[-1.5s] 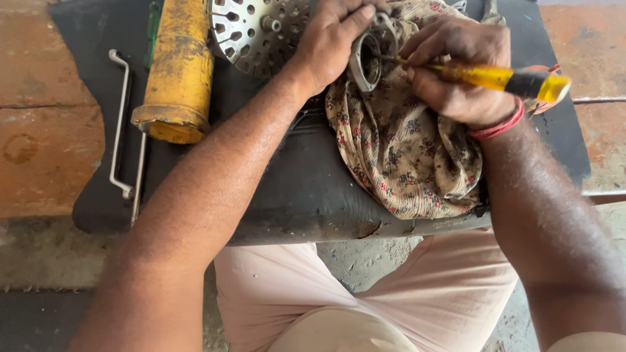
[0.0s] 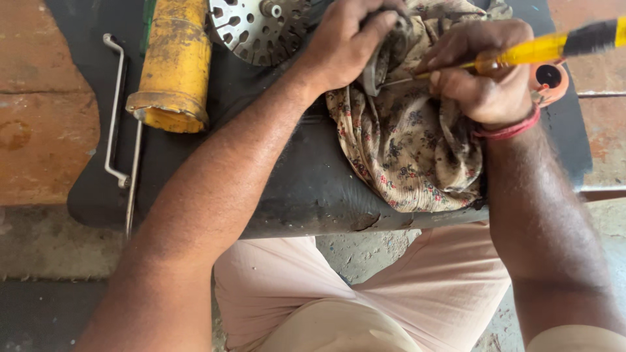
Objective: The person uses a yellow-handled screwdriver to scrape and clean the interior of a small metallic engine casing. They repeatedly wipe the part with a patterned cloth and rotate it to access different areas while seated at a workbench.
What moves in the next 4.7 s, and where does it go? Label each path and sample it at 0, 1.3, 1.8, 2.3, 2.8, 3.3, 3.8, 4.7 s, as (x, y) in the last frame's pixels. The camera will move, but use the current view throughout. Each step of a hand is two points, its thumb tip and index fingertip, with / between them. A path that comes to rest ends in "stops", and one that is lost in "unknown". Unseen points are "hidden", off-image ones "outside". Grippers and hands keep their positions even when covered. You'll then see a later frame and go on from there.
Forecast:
yellow-handled screwdriver: (514, 55) (465, 88) (474, 79) (454, 90) (450, 95) (440, 103) (451, 87) (438, 117)
small metal engine casing: (385, 55) (371, 64) (371, 65) (364, 58) stops
left hand: (388, 17)/(398, 12) (372, 22)/(384, 25) (372, 33)/(384, 30) (361, 17)/(373, 20) (360, 17)/(372, 24) (362, 20)/(375, 24) (360, 22)/(367, 29) (365, 23)/(376, 29)
right hand: (445, 71)/(442, 67) (409, 78)/(413, 73) (407, 79)/(412, 77) (394, 75)/(400, 78) (393, 75)/(400, 77) (391, 81)/(400, 80) (386, 83)/(398, 82) (396, 89)/(405, 88)

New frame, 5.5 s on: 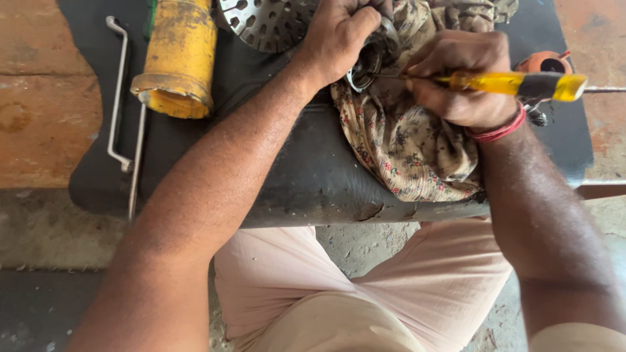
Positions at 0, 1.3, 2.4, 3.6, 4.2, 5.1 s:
yellow-handled screwdriver: (479, 82) (453, 109) (432, 119) (424, 122) (496, 73) (482, 250)
left hand: (374, 12)/(381, 19) (371, 13)/(377, 21) (390, 27)/(381, 31) (386, 26)/(385, 27) (389, 29)/(383, 29) (377, 3)/(353, 23)
right hand: (414, 75)/(418, 74) (393, 95)/(402, 92) (382, 96)/(390, 86) (384, 98)/(391, 91) (438, 61)/(437, 66) (464, 195)/(463, 199)

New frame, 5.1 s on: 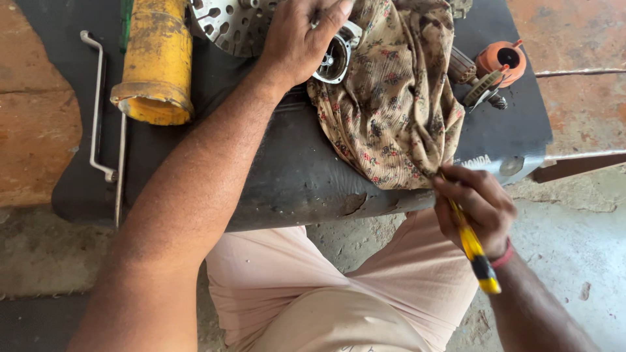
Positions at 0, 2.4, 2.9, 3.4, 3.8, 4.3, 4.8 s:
yellow-handled screwdriver: (465, 233) (540, 63) stops
small metal engine casing: (335, 49) hidden (332, 22) (340, 20) stops
right hand: (443, 182)/(443, 185) (413, 20)/(422, 8) (384, 10)/(391, 4) (370, 48)/(363, 41) (357, 61)/(339, 58) (354, 71)/(327, 32) (352, 70)/(335, 44)

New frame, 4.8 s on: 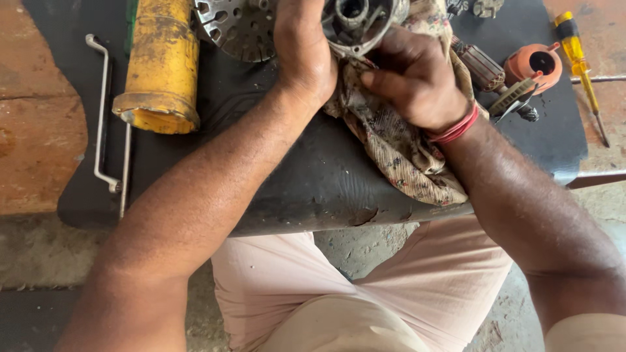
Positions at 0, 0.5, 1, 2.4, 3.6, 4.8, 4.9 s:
small metal engine casing: (362, 22) (344, 23) (351, 22) (346, 24) (342, 23) (343, 18) (337, 24)
floral patterned cloth: (403, 122) (403, 126) (406, 130) (409, 128) (404, 108) (399, 115) (404, 95)
right hand: (369, 77)/(351, 49) (374, 73)/(350, 55) (363, 88)/(350, 59) (367, 70)/(361, 63) (399, 47)/(398, 48) (389, 63)/(378, 55) (421, 47)/(402, 30)

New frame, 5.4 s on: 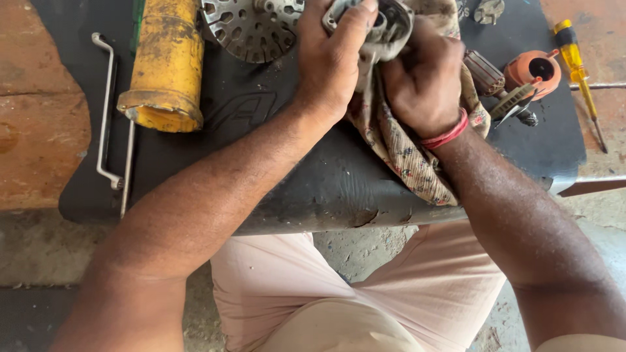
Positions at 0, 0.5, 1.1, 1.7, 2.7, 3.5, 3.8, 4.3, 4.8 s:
yellow-handled screwdriver: (580, 79) (580, 79) (570, 75) (410, 112) (477, 115) (470, 127) (469, 129) (467, 127) (470, 119)
small metal engine casing: (374, 25) (345, 25) (357, 44) hidden (368, 60) (385, 61) (389, 58) stops
floral patterned cloth: (406, 122) (406, 106) (410, 93) stops
left hand: (362, 9)/(367, 9) outside outside/(352, 12) unknown
right hand: (387, 45)/(383, 38) (409, 74)/(400, 65) (576, 93)/(586, 84) (443, 123)/(439, 109) (415, 103)/(432, 98) (425, 100)/(432, 100) (420, 103)/(430, 104) (419, 104)/(428, 103) (423, 108)/(431, 106)

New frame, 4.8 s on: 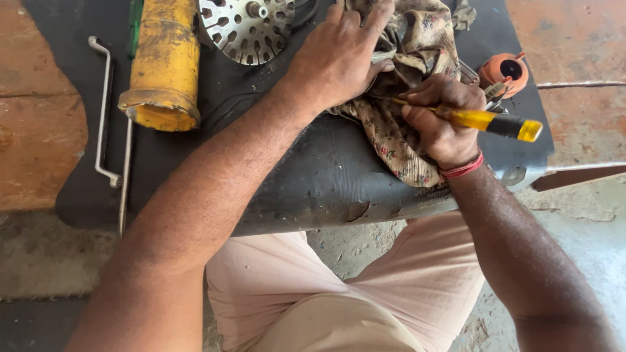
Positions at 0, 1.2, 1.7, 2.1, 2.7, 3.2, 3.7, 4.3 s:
yellow-handled screwdriver: (458, 115) (422, 138) (448, 123) (444, 114) (446, 121) (447, 117) (443, 117) (448, 114)
small metal engine casing: (381, 61) (373, 66) (377, 67) (367, 65) stops
left hand: (384, 64)/outside (388, 49)/(386, 4) (385, 50)/outside (378, 47)/(383, 2) (371, 44)/(385, 4) stops
right hand: (413, 107)/(420, 104) (401, 109)/(401, 104) (400, 101)/(404, 101) (398, 99)/(405, 98) (397, 105)/(402, 104) (394, 106)/(405, 107) (402, 98)/(408, 99) (398, 100)/(407, 98)

